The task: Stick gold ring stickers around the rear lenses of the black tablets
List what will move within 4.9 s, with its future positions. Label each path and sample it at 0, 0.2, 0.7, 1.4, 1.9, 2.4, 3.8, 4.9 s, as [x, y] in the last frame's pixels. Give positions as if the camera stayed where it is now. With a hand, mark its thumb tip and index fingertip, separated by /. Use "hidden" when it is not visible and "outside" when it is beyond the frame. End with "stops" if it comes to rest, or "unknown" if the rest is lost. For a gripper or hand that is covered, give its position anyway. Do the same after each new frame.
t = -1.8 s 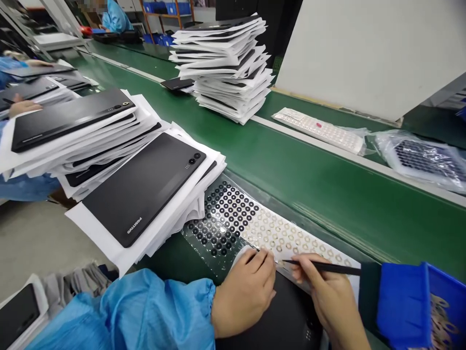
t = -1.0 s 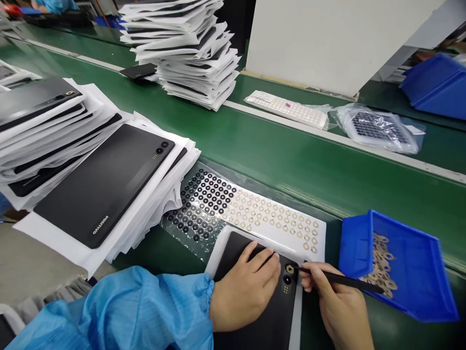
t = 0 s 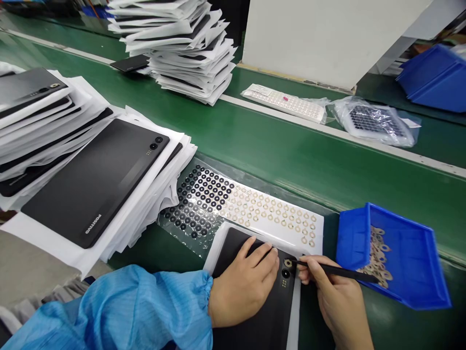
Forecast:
black tweezers: [337, 271] [336, 270] [342, 281] [350, 288] [345, 293] [344, 290] [355, 289] hidden
black tablet on white sheet: [253, 305] [253, 305] [254, 304] [252, 306] [252, 303] [252, 304] [251, 307] [234, 302]
left hand: [271, 276]/[280, 260] [270, 276]/[280, 260] [276, 281]/[291, 262] [274, 278]/[294, 264] [264, 276]/[285, 270] [270, 281]/[284, 267] [286, 257]/[286, 265] [195, 238]/[208, 238]
right hand: [306, 258]/[300, 260] [305, 258]/[299, 260] [312, 263]/[304, 261] [320, 268]/[307, 265] [313, 273]/[304, 271] [310, 268]/[302, 264] [332, 275]/[314, 274] [293, 276]/[283, 263]

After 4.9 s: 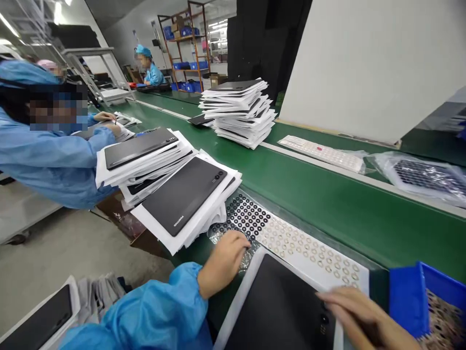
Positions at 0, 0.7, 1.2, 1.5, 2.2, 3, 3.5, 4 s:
black tweezers: hidden [240, 252] [236, 248] [265, 251] [347, 302] [361, 349] outside outside
black tablet on white sheet: [280, 319] [280, 319] [280, 319] [280, 319] [280, 332] [281, 339] [287, 346] [288, 349]
left hand: [244, 248]/[253, 252] [227, 252]/[235, 248] [228, 252]/[238, 249] [227, 250]/[238, 246] [251, 300]/[267, 299] [252, 306]/[269, 304] [271, 311]/[280, 310] [325, 308]/[325, 312]
right hand: [331, 300]/[321, 291] [246, 250]/[237, 253] [241, 249]/[239, 251] [257, 256]/[258, 260] [319, 294]/[333, 313] [341, 327]/[331, 306] outside/[332, 324] outside/[340, 328]

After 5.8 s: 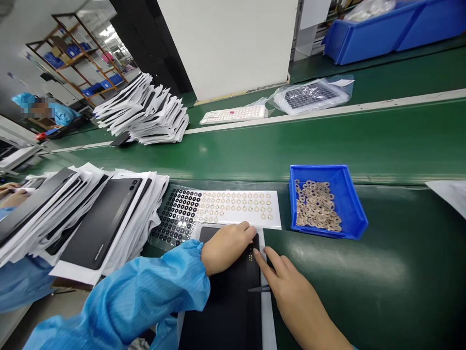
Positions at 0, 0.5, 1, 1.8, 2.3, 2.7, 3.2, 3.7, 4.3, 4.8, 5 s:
black tweezers: [260, 289] [261, 289] [260, 289] [261, 289] [260, 288] [260, 289] [261, 289] [294, 269] [263, 268] [267, 265] [266, 265]
black tablet on white sheet: [228, 296] [228, 293] [228, 294] [228, 292] [225, 294] [226, 292] [227, 293] [227, 288] [224, 285] stops
left hand: [248, 239]/[249, 241] [247, 239]/[246, 243] [249, 240]/[248, 244] [247, 236]/[248, 238] [246, 232]/[247, 237] [248, 237]/[247, 243] [249, 234]/[253, 236] [234, 239]/[239, 249] [238, 241]/[237, 248] stops
right hand: [284, 275]/[255, 251] [285, 274]/[256, 250] [284, 274]/[254, 249] [286, 274]/[256, 252] [284, 274]/[252, 249] [284, 276]/[253, 250] [283, 275]/[255, 251] [273, 249]/[266, 254] [248, 256]/[249, 250] [251, 252]/[252, 246] [251, 256]/[251, 250]

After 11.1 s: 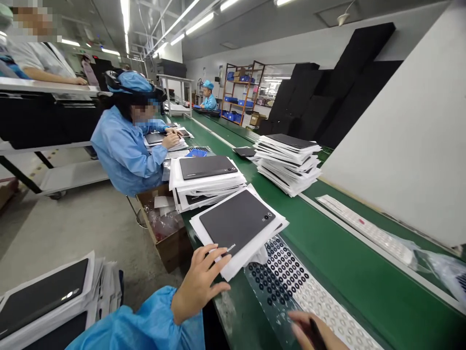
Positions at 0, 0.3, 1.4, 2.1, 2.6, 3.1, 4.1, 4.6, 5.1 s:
black tweezers: hidden [258, 227] outside outside outside outside outside hidden hidden
black tablet on white sheet: [237, 223] [237, 215] outside outside outside outside outside outside outside
gold ring sticker: hidden hidden hidden [341, 333] outside outside outside hidden hidden
left hand: [227, 277]/[229, 261] [226, 241]/[234, 240] [307, 337]/[305, 339] outside/[333, 337] outside outside outside outside outside

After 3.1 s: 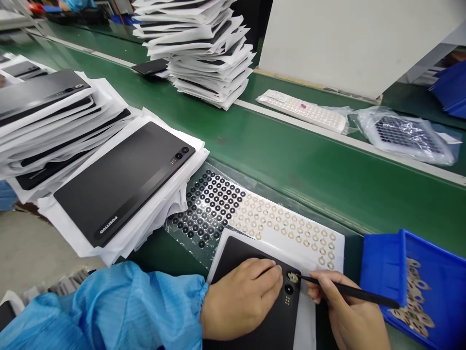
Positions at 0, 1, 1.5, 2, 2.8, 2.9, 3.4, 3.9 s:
black tweezers: [348, 290] [353, 295] hidden hidden [348, 295] [347, 295] [349, 297] [352, 301]
black tablet on white sheet: [255, 311] [256, 308] [256, 284] [256, 295] [254, 301] [254, 301] [255, 305] [256, 310]
left hand: [274, 292]/[285, 278] [274, 291]/[285, 277] [276, 287]/[282, 277] [280, 289]/[284, 276] [278, 291]/[285, 276] [279, 291]/[287, 277] [280, 300]/[291, 280] [275, 295]/[288, 280]

